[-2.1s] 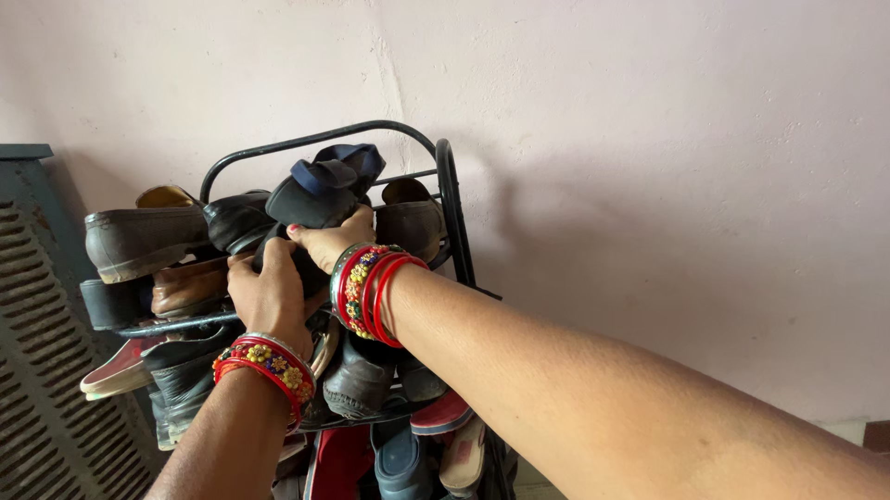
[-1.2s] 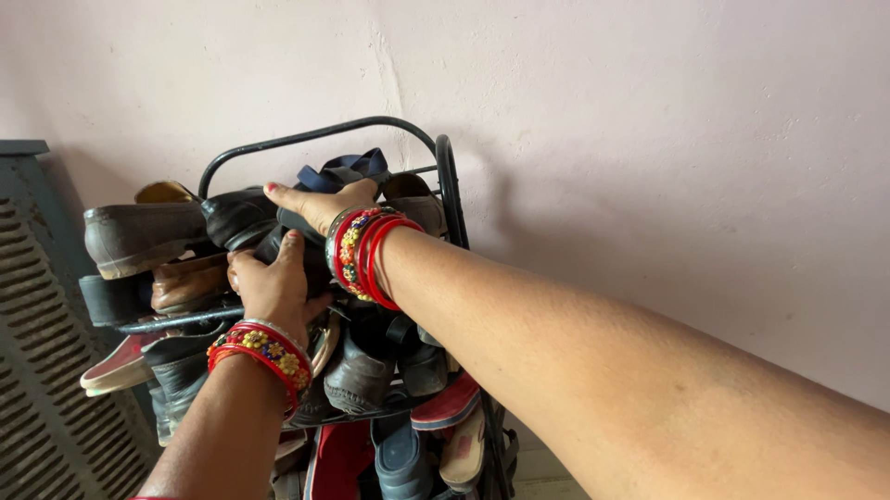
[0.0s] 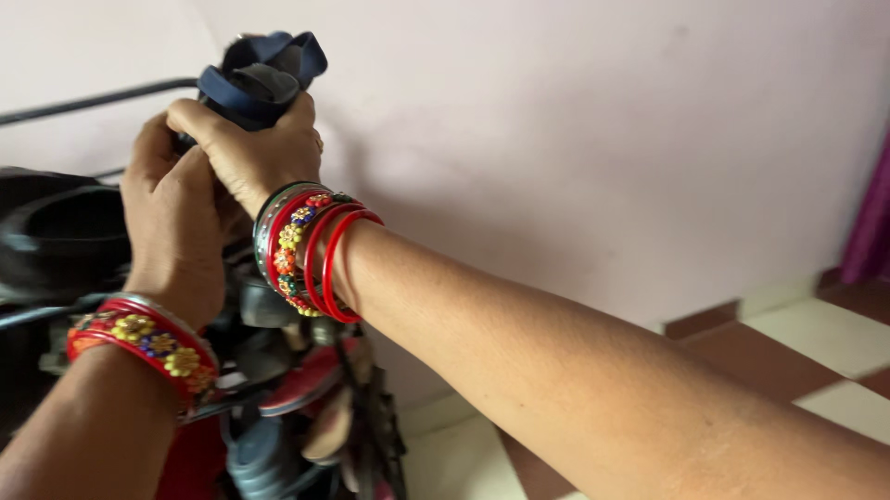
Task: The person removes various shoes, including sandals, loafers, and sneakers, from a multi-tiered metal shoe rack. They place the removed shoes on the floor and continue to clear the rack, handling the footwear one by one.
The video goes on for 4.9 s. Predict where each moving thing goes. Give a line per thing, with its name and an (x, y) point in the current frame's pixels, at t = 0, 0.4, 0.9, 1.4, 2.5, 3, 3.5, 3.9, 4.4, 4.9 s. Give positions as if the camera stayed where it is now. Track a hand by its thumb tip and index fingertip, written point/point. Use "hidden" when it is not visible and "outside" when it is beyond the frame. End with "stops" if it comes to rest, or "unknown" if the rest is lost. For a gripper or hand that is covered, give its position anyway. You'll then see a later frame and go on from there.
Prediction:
black sandal with navy straps: (257, 86) (228, 147) outside outside outside hidden hidden hidden hidden hidden
left hand: (217, 136)/(216, 108) (250, 196)/(198, 168) outside outside outside outside outside outside (151, 171)/(120, 133) (216, 229)/(163, 173)
right hand: (177, 116)/(257, 101) (173, 220)/(225, 153) outside outside outside outside outside outside (154, 171)/(135, 152) (247, 262)/(234, 205)

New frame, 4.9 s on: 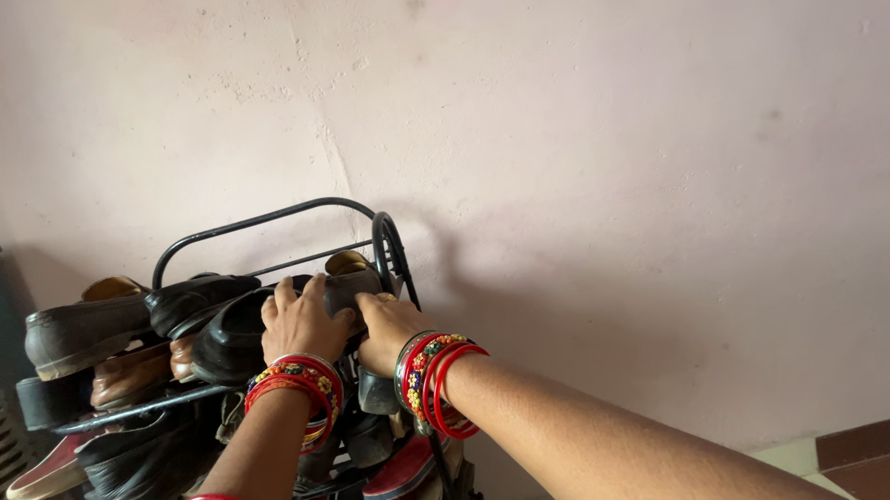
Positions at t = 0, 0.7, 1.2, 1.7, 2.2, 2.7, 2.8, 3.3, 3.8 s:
grey loafer with yellow lining: (350, 282) (355, 284) (354, 283) (345, 284) (328, 276) (200, 301) (127, 344) outside outside
left hand: (349, 317)/(316, 272) (353, 318)/(324, 280) (368, 320)/(320, 285) (357, 306)/(306, 282) (325, 321)/(285, 295) (233, 389)/(182, 378) (173, 434)/(141, 428) outside outside
right hand: (375, 347)/(366, 298) (354, 360)/(358, 304) (366, 345)/(372, 298) (353, 302)/(369, 294) (311, 308)/(337, 296) (222, 394)/(264, 316) (181, 447)/(214, 358) outside outside

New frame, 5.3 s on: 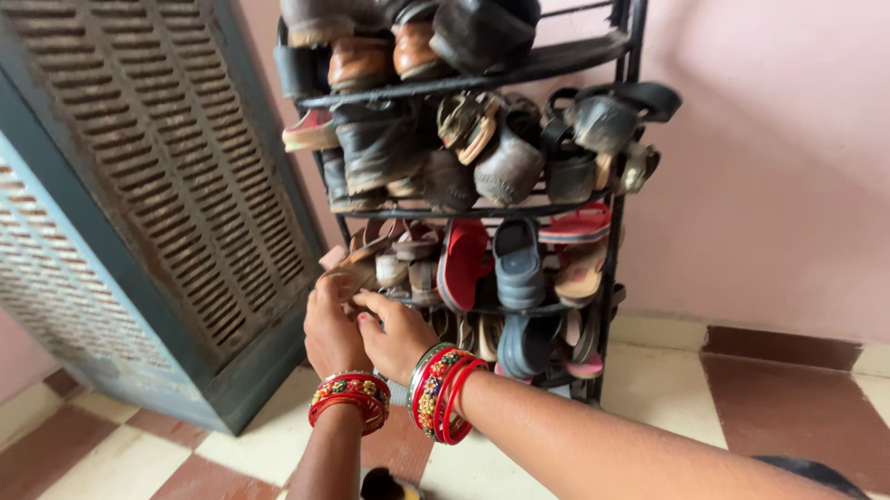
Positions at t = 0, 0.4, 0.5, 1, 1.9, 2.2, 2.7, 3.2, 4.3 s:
black loafer: (484, 35) (484, 35) (484, 35) (484, 35) (486, 27) (492, 26) (471, 5) (285, 79) outside
left hand: (352, 306)/(345, 282) (385, 198)/(378, 167) (403, 151)/(396, 118) (514, 40)/outside (511, 54)/(502, 33) (503, 63)/(498, 33) (482, 86)/(475, 57) (353, 194)/(321, 190) outside
right hand: (359, 312)/(353, 293) (394, 206)/(380, 199) (414, 155)/(398, 150) (539, 28)/(526, 32) (540, 114)/(533, 42) (526, 132)/(526, 70) (522, 138)/(513, 43) (412, 220)/(360, 166) outside

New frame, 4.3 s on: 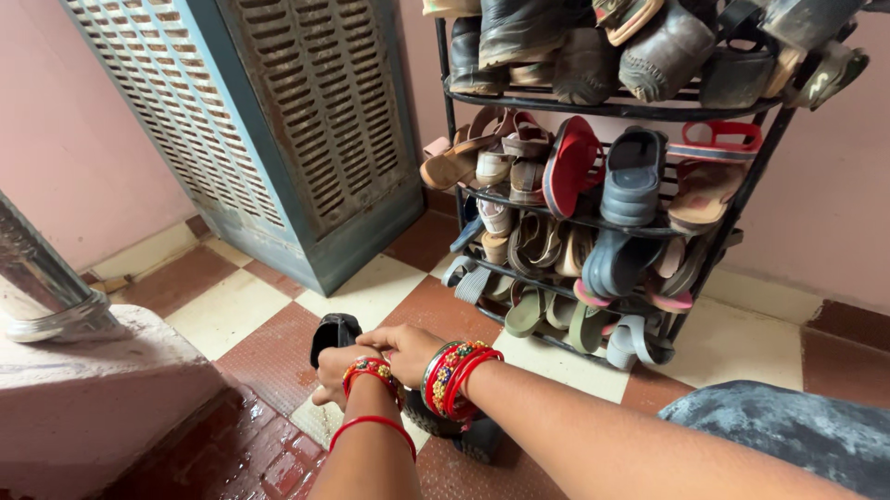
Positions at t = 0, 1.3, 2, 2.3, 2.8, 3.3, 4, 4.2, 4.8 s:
left hand: (368, 353)/(358, 363) (427, 82)/(422, 47) outside outside outside outside outside outside outside
right hand: (377, 359)/(358, 342) (470, 95)/(439, 66) outside outside outside outside outside outside outside

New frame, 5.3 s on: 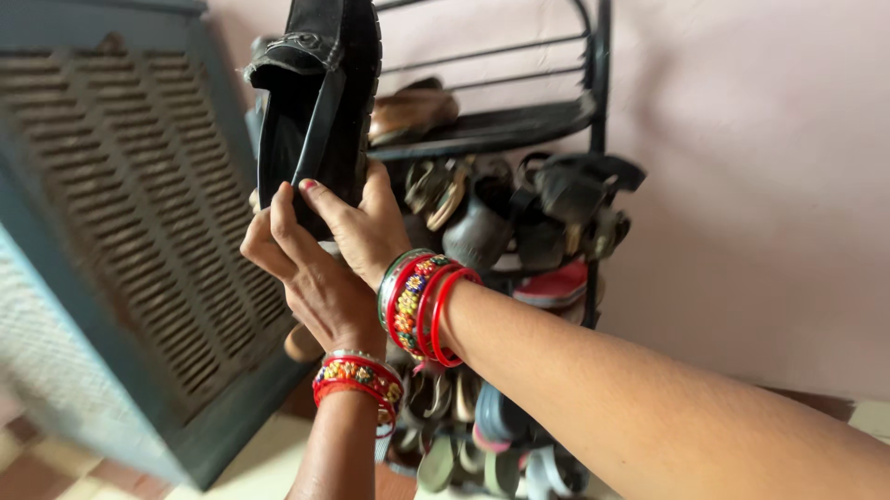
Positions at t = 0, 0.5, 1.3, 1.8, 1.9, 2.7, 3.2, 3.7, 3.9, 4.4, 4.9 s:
black loafer with buckle: (314, 104) (206, 431) outside hidden hidden hidden hidden hidden hidden hidden hidden
left hand: (349, 227)/(282, 186) (218, 475)/(167, 475) outside (231, 467)/(230, 461) (235, 428)/(230, 420) (365, 136)/(339, 112) (396, 153)/(398, 92) (400, 154)/(400, 96) (404, 144)/(401, 98) (416, 144)/(402, 100) (420, 143)/(402, 104)
right hand: (308, 178)/(334, 154) (231, 439)/(273, 428) outside (249, 484)/(241, 474) (248, 442)/(239, 431) (375, 138)/(363, 108) (435, 173)/(433, 152) (431, 175)/(431, 161) (427, 163)/(431, 159) (428, 181)/(429, 151) (426, 184)/(429, 151)

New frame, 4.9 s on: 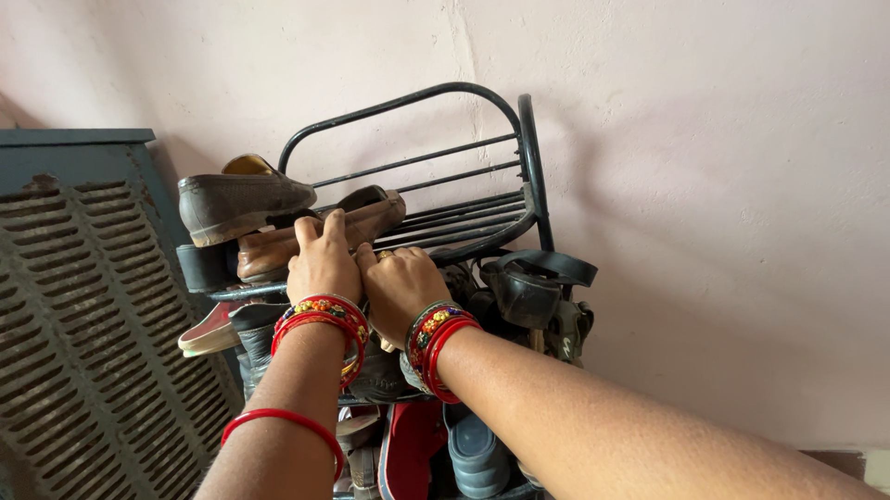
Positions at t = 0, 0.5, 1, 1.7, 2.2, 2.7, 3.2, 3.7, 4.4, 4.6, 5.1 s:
brown leather loafer: (362, 217) (356, 210) (357, 209) (346, 186) (354, 184) (336, 163) (253, 176) (112, 292) outside outside hidden
left hand: (361, 249)/(339, 211) (357, 252)/(330, 235) (353, 257)/(320, 229) (357, 256)/(323, 242) (352, 255)/(330, 248) (354, 250)/(329, 253) (324, 246)/(297, 270) (243, 388)/(204, 428) outside outside outside
right hand: (370, 290)/(370, 256) (378, 291)/(368, 260) (366, 284)/(363, 271) (365, 287)/(369, 276) (365, 291)/(372, 279) (370, 292)/(375, 280) (376, 300)/(355, 240) (279, 443)/(283, 385) outside outside outside

